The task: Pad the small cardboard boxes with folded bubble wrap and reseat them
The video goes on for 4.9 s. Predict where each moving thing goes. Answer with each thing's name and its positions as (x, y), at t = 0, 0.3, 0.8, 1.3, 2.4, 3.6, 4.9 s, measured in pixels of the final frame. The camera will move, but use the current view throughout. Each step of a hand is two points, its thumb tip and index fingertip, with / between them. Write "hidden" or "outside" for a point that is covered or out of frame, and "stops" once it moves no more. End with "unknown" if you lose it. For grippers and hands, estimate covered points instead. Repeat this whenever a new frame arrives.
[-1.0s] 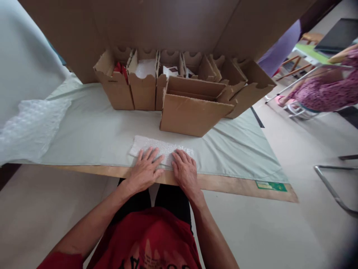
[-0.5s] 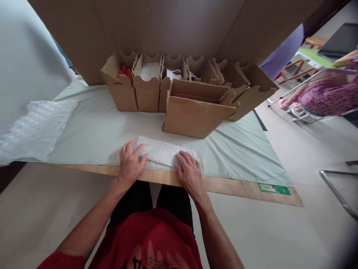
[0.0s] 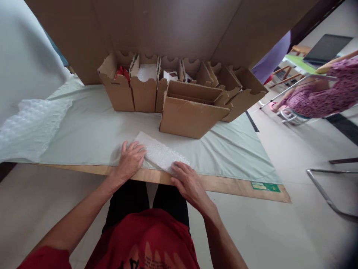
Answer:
small bubble wrap sheet: (161, 155) (157, 157) (154, 157) (150, 155) (153, 154) (152, 155) (148, 158)
left hand: (141, 153)/(146, 153) (134, 146)/(139, 142) (155, 180)/(159, 168) (146, 175)/(150, 174) (145, 164)/(139, 147) (142, 161)/(142, 153) (139, 156)/(140, 148)
right hand: (174, 177)/(170, 167) (168, 184)/(163, 172) (172, 183)/(165, 175) (159, 180)/(158, 168) (161, 160)/(162, 166) (152, 167)/(152, 158) (155, 156)/(153, 150)

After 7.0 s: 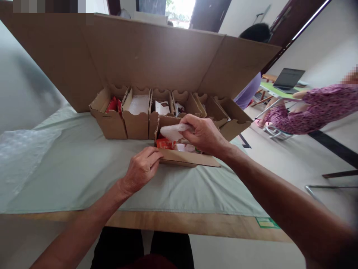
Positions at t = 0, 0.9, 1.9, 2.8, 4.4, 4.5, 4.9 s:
small cardboard box with snack packets: (183, 146) (182, 147) (183, 144) (170, 167) (55, 175) (60, 172) (41, 153)
left hand: (157, 157)/(163, 157) (156, 155)/(163, 155) (162, 144)/(152, 129) (112, 178)/(117, 151) (60, 212)/(5, 203) unknown
right hand: (184, 130)/(180, 130) (170, 145)/(165, 147) (210, 155)/(212, 145) (198, 183)/(192, 160) (97, 155)/(106, 140) (99, 161)/(107, 146) (73, 136)/(85, 128)

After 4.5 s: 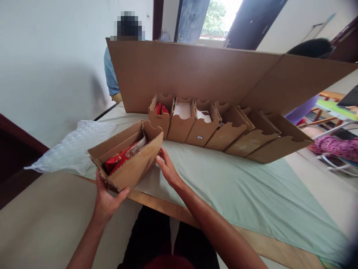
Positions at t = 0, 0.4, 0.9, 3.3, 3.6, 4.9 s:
small cardboard box with snack packets: (129, 157) (116, 140) (133, 113) (132, 116) stops
right hand: (157, 154)/(157, 143) (136, 132)/(138, 127) (145, 155)/(143, 152) (180, 136)/(184, 127) (173, 133)/(185, 122) (201, 143)/(204, 136)

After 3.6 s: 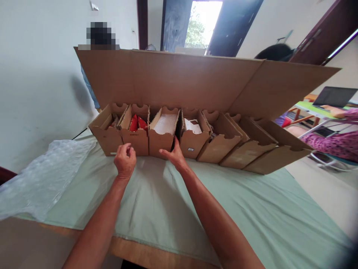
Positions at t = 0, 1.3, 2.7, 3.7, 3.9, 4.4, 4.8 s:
small cardboard box with white sticker: (194, 134) (190, 135) (180, 136) stops
left hand: (130, 149)/(131, 145) (187, 136)/(188, 135) (213, 142)/(208, 145) (182, 177)/(184, 164) (160, 209)/(161, 195) (174, 201)/(174, 188) (167, 234)/(171, 214)
right hand: (158, 149)/(172, 134) (191, 158)/(194, 148) (274, 178)/(285, 173) (261, 187)/(262, 180) (247, 215)/(244, 203) (180, 195)/(178, 181) (177, 231)/(172, 211)

